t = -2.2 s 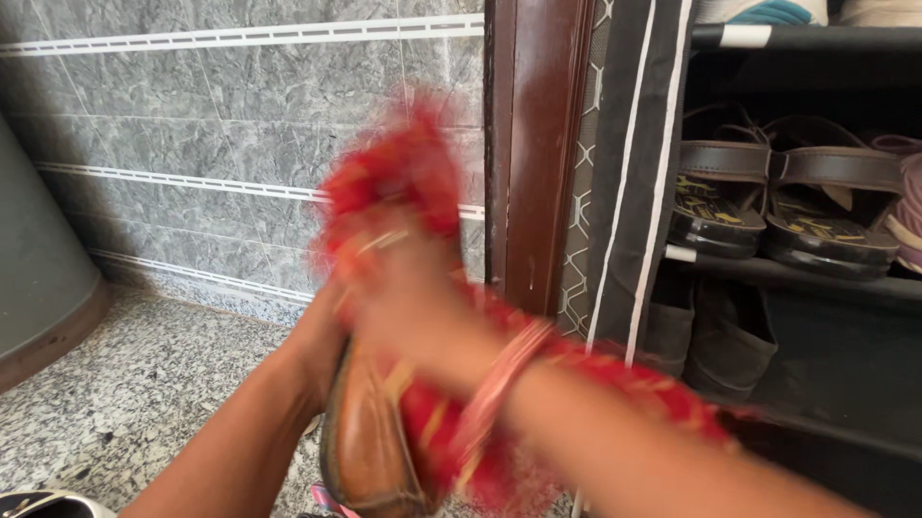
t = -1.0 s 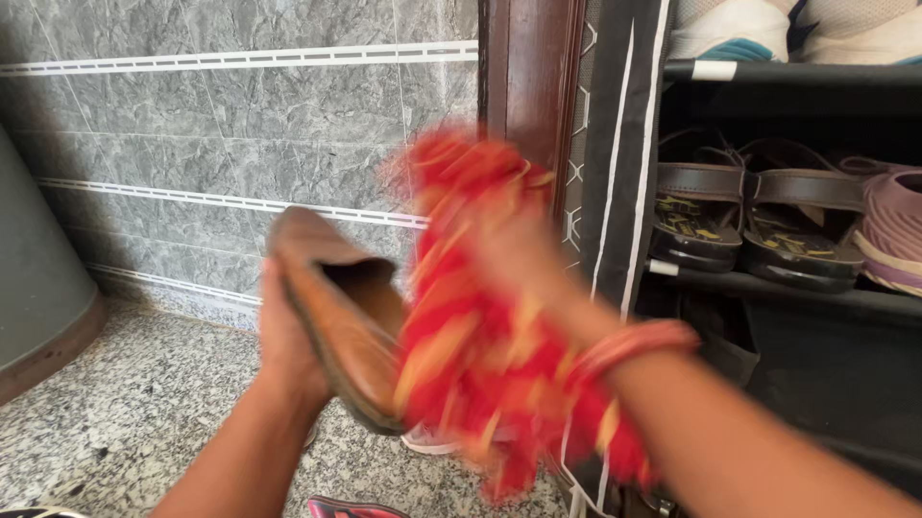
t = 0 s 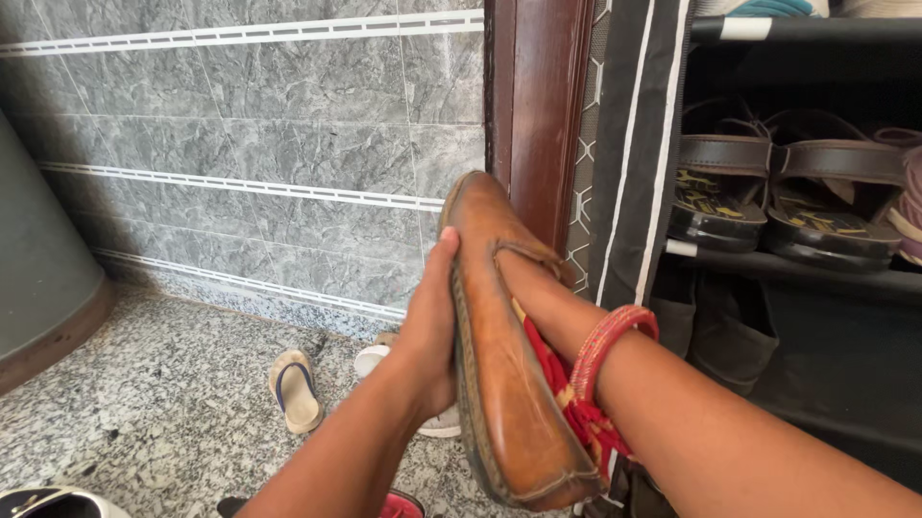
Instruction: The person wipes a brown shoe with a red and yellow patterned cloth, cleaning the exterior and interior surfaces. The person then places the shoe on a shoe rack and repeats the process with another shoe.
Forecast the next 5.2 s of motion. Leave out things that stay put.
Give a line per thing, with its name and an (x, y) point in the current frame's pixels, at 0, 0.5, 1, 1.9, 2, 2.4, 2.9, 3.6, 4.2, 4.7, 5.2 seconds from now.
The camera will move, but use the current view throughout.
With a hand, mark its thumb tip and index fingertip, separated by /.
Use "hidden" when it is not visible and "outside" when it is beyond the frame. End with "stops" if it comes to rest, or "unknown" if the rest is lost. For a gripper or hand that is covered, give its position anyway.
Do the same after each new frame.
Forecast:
brown leather loafer: (507, 338) (449, 332) (486, 318) (363, 238) (382, 241) (318, 212) (410, 301) (396, 274) (426, 350) (501, 336) (367, 250)
red and yellow patterned cloth: (576, 403) (544, 443) (566, 390) (471, 335) (503, 475) (604, 408) (540, 373) (489, 438) (534, 448) (570, 365) (474, 443)
left hand: (445, 237)/(510, 262) (382, 216)/(465, 242) (436, 206)/(475, 217) (302, 178)/(385, 178) (320, 185)/(387, 183) (357, 227)/(292, 158) (425, 228)/(397, 200) (350, 217)/(454, 252) (372, 222)/(456, 258) (436, 221)/(486, 240) (296, 198)/(386, 200)
right hand: (455, 241)/(441, 241) (432, 272)/(417, 292) (485, 239)/(452, 264) (450, 390)/(419, 367) (440, 426)/(385, 405) (515, 295)/(484, 285) (491, 259)/(471, 251) (408, 308)/(397, 308) (370, 292)/(360, 291) (476, 279)/(468, 277) (414, 392)/(393, 382)

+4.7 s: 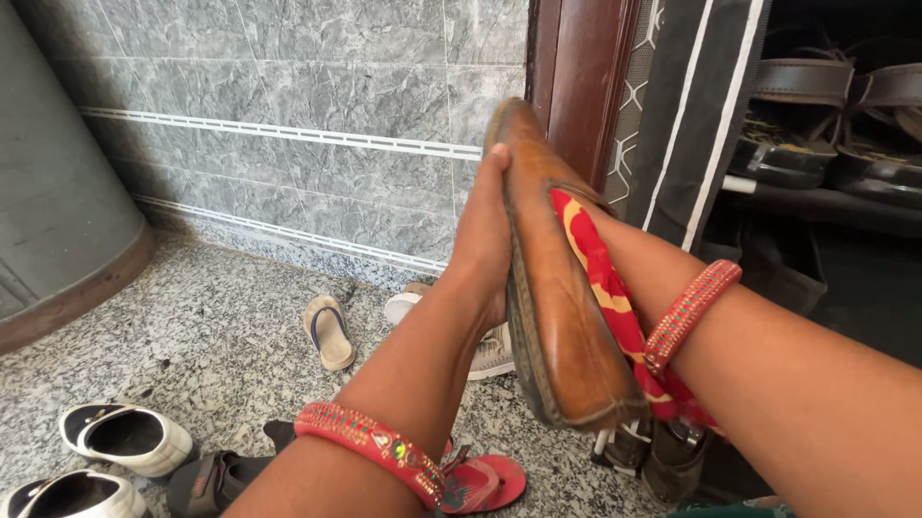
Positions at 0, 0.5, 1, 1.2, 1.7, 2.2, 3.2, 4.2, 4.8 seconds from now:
brown leather loafer: (550, 266) (423, 175) (485, 236) (428, 215) (552, 271) (410, 209) (503, 320) (508, 296) (415, 199)
red and yellow patterned cloth: (612, 302) (526, 358) (600, 379) (569, 393) (649, 387) (540, 377) (492, 142) (538, 164) (551, 343)
left hand: (495, 145)/(536, 173) (361, 115)/(440, 127) (427, 128)/(508, 160) (369, 124)/(476, 140) (490, 144)/(547, 173) (337, 135)/(408, 137) (437, 135)/(479, 133) (459, 123)/(532, 153) (316, 134)/(376, 121)
right hand: (521, 216)/(513, 214) (470, 309)/(450, 299) (468, 239)/(477, 217) (457, 299)/(438, 238) (516, 172)/(508, 171) (476, 313)/(427, 264) (465, 152)/(468, 161) (496, 122)/(502, 137) (489, 225)/(477, 223)

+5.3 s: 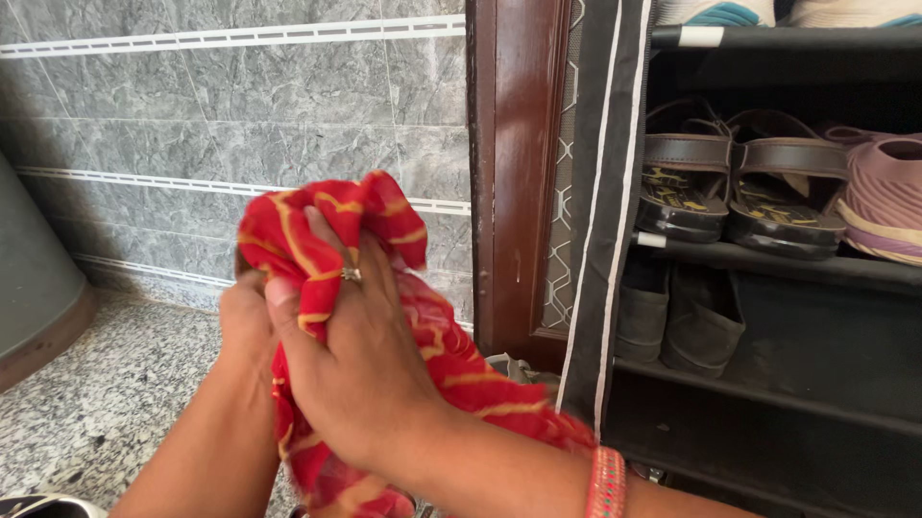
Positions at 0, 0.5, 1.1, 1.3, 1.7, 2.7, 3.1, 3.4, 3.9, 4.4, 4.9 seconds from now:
brown leather loafer: (248, 263) (327, 256) (393, 240) (419, 284) (377, 382) (285, 268) (285, 265) (349, 234) (317, 281) (361, 302) (349, 315)
red and yellow patterned cloth: (389, 317) (413, 344) (490, 329) (534, 322) (474, 361) (524, 340) (383, 245) (421, 333) (414, 335) (443, 318) (519, 286)
left hand: (280, 253)/(315, 230) (358, 252)/(367, 227) (422, 258)/(442, 239) (399, 296)/(400, 223) (416, 289)/(409, 280) (270, 282)/(255, 280) (278, 260)/(296, 245) (304, 209)/(350, 213) (287, 228)/(352, 234) (350, 236)/(394, 235) (344, 283)/(349, 286)
right hand: (293, 270)/(319, 236) (406, 192)/(411, 219) (454, 180)/(443, 183) (485, 148)/(468, 166) (411, 234)/(418, 230) (449, 270)/(431, 258) (377, 223)/(382, 238) (339, 278)/(334, 243) (341, 231)/(355, 244) (394, 181)/(397, 203) (500, 162)/(496, 162)

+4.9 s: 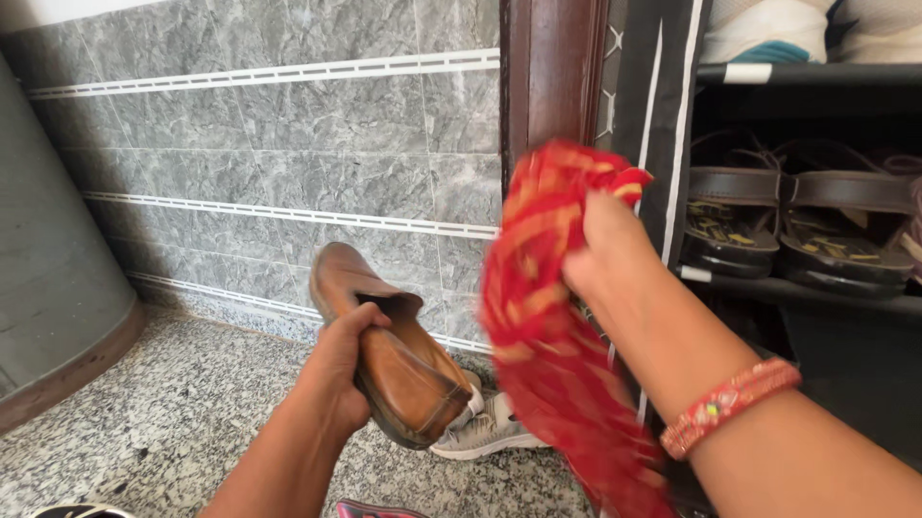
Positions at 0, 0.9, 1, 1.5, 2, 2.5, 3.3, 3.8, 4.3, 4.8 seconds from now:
brown leather loafer: (386, 342) (355, 311) (371, 325) (352, 264) (428, 344) (466, 378) (465, 382) (340, 304) (363, 277) (377, 388)
red and yellow patterned cloth: (555, 317) (471, 301) (458, 209) (412, 348) (492, 382) (603, 355) (509, 426) (407, 388) (421, 352) (413, 298)
left hand: (382, 312)/(386, 313) (355, 303)/(322, 285) (366, 313)/(341, 302) (354, 275)/(360, 254) (349, 222)/(436, 228) (400, 243)/(463, 264) (402, 252)/(460, 273) (280, 251)/(358, 252) (350, 249)/(390, 273) (300, 245)/(382, 238)
right hand: (536, 194)/(531, 193) (479, 239)/(462, 232) (484, 198)/(466, 191) (445, 370)/(409, 343) (443, 340)/(448, 347) (431, 332)/(424, 335) (425, 328)/(436, 337) (413, 476)/(423, 426) (420, 473)/(396, 397) (359, 342)/(385, 282)

